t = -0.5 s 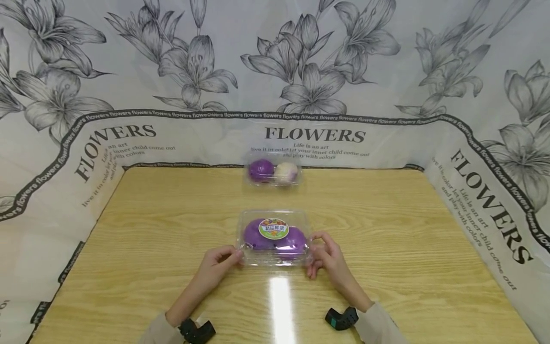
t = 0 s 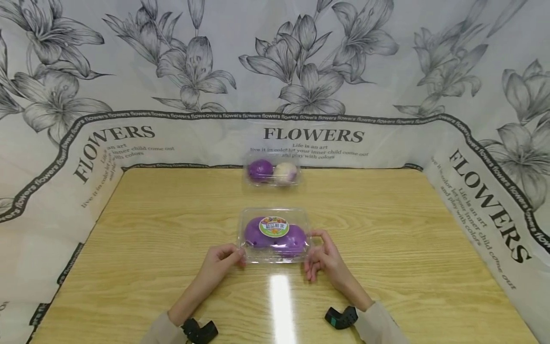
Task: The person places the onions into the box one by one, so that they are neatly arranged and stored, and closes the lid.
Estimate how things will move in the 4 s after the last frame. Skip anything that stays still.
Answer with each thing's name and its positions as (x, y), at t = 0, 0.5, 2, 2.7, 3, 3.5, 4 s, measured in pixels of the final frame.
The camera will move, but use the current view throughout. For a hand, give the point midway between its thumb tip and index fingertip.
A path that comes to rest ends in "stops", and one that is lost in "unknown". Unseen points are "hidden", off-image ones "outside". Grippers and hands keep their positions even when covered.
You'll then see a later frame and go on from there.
clear plastic box with a colorful sticker and two purple onions: (275, 236) (276, 234) (276, 234) (279, 224) (278, 218) (278, 213) (277, 213)
left hand: (254, 254) (257, 256) (254, 239) (259, 230) (259, 222) (259, 216) (258, 216)
right hand: (317, 245) (317, 241) (314, 238) (315, 229) (314, 221) (314, 217) (312, 217)

